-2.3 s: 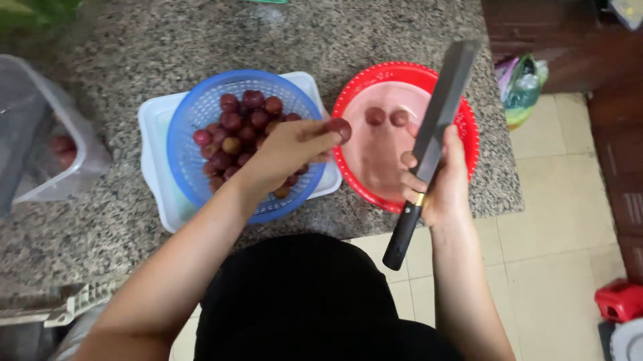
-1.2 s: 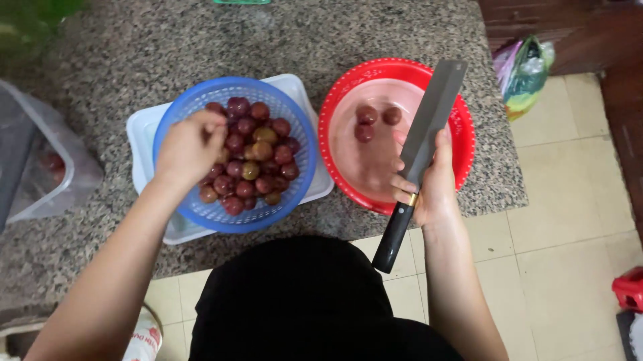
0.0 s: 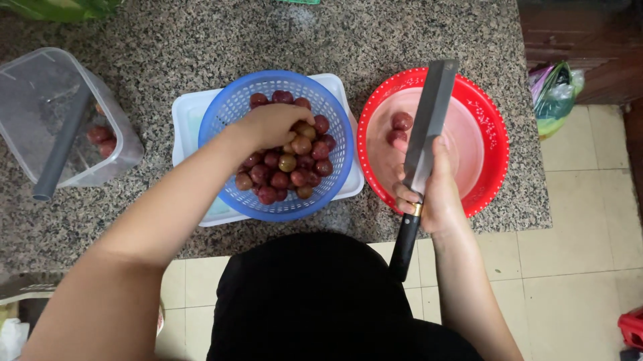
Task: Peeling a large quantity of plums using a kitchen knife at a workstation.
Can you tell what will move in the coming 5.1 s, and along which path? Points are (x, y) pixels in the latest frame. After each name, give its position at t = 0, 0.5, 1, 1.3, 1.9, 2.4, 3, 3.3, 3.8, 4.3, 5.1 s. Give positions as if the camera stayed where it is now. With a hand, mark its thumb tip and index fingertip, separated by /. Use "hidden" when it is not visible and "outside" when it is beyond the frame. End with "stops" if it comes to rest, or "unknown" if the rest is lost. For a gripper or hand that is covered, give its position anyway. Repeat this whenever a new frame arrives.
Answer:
kitchen knife with black handle: (422, 160) (399, 153) (358, 155) (357, 154) (356, 150) (355, 146) (359, 147) (350, 141) (344, 150) (345, 148) (331, 145)
yellow-green plum: (304, 130) (295, 107) (335, 117) (337, 120) (337, 121) (338, 123) (339, 124) (339, 119) (330, 116) stops
left hand: (295, 134)/(309, 124) (288, 105)/(296, 104) (323, 114)/(340, 115) (335, 120)/(343, 107) (341, 127)/(340, 113) (341, 133)/(336, 114) (344, 146)/(333, 110) (329, 121)/(333, 106) (331, 136)/(319, 100) (328, 139)/(319, 95) (310, 116)/(317, 116)
right hand: (444, 139)/(398, 148) (419, 134)/(372, 139) (371, 150)/(354, 129) (369, 155)/(361, 117) (370, 153)/(360, 120) (371, 149)/(360, 121) (378, 146)/(359, 120) (363, 151)/(358, 113) (348, 167)/(353, 112) (350, 160)/(353, 112) (338, 164)/(348, 107)

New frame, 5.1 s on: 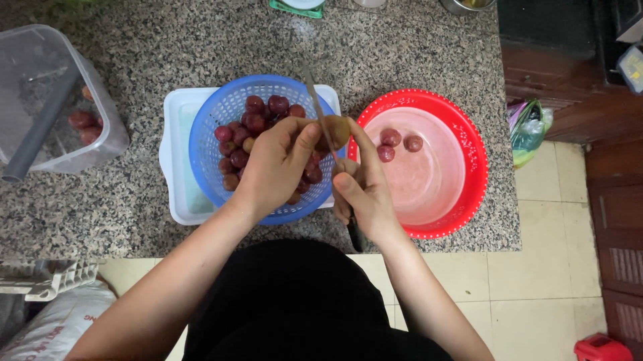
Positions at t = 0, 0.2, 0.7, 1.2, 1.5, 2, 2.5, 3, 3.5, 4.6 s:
kitchen knife with black handle: (334, 158) (328, 155) (333, 150) (325, 153) (319, 155) (315, 162) (326, 160) (352, 168) (346, 165) (348, 160)
yellow-green plum: (334, 132) (331, 132) (336, 128) (328, 126) (322, 128) (315, 134) (310, 121) (316, 138) (326, 127) (336, 131)
left hand: (316, 129)/(322, 129) (310, 124)/(320, 137) (324, 142)/(325, 118) (305, 125)/(320, 131) (293, 117)/(315, 135) (295, 117)/(312, 142) (290, 114)/(311, 123) (305, 128)/(321, 129) (320, 137)/(322, 117) (333, 146)/(332, 124)
right hand: (341, 177)/(352, 123) (334, 177)/(350, 125) (336, 164)/(356, 121) (326, 174)/(348, 122) (320, 179)/(343, 124) (312, 181)/(333, 130) (327, 170)/(335, 129) (365, 159)/(345, 145) (356, 162)/(349, 132) (357, 161)/(357, 133)

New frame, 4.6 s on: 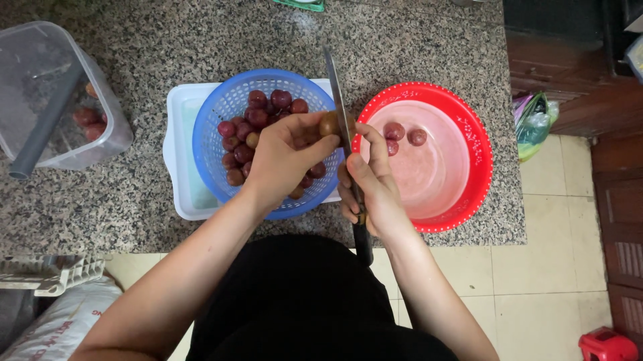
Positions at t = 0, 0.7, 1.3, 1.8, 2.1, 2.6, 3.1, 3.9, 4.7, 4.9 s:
yellow-green plum: (336, 126) (339, 126) (341, 133) (334, 129) (333, 126) (337, 130) (332, 130) (336, 135) (316, 114) (316, 116)
left hand: (333, 141)/(332, 120) (334, 145)/(328, 112) (333, 150)/(339, 126) (324, 136)/(331, 121) (328, 144)/(324, 113) (329, 152)/(332, 119) (330, 148)/(325, 113) (335, 154)/(331, 116) (303, 122)/(305, 99) (305, 129)/(306, 98)
right hand: (357, 157)/(357, 128) (356, 158)/(358, 121) (372, 151)/(354, 119) (352, 166)/(357, 117) (351, 165)/(350, 120) (361, 154)/(352, 122) (355, 164)/(354, 119) (372, 162)/(351, 124) (361, 165)/(346, 124) (373, 159)/(349, 125)

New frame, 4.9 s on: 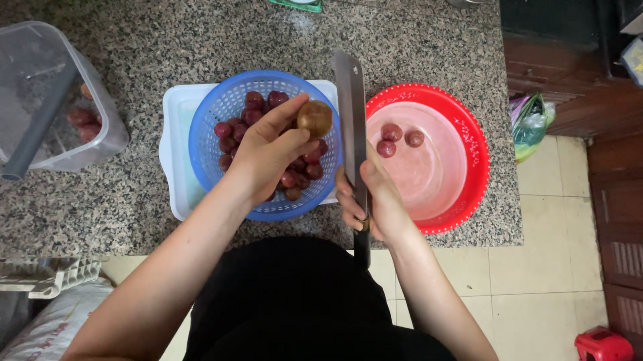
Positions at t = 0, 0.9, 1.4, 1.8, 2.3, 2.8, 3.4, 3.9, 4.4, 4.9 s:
kitchen knife with black handle: (355, 156) (348, 162) (345, 158) (345, 157) (345, 158) (352, 157) (342, 166) (344, 166) (348, 163) (339, 164)
yellow-green plum: (314, 118) (322, 126) (325, 127) (329, 131) (328, 135) (333, 137) (325, 139) (323, 137) (329, 137) (330, 135)
left hand: (303, 132)/(304, 100) (319, 138)/(314, 115) (323, 140)/(316, 117) (328, 146)/(320, 121) (329, 149)/(322, 128) (330, 158)/(327, 124) (324, 151)/(323, 133) (325, 158)/(320, 118) (323, 160)/(325, 125) (327, 148)/(321, 122)
right hand: (372, 162)/(347, 127) (363, 163)/(344, 128) (359, 164)/(348, 127) (356, 158)/(349, 129) (358, 156)/(349, 134) (368, 151)/(351, 131) (352, 176)/(348, 132) (356, 173)/(346, 132) (364, 165)/(344, 131) (348, 172)/(350, 130)

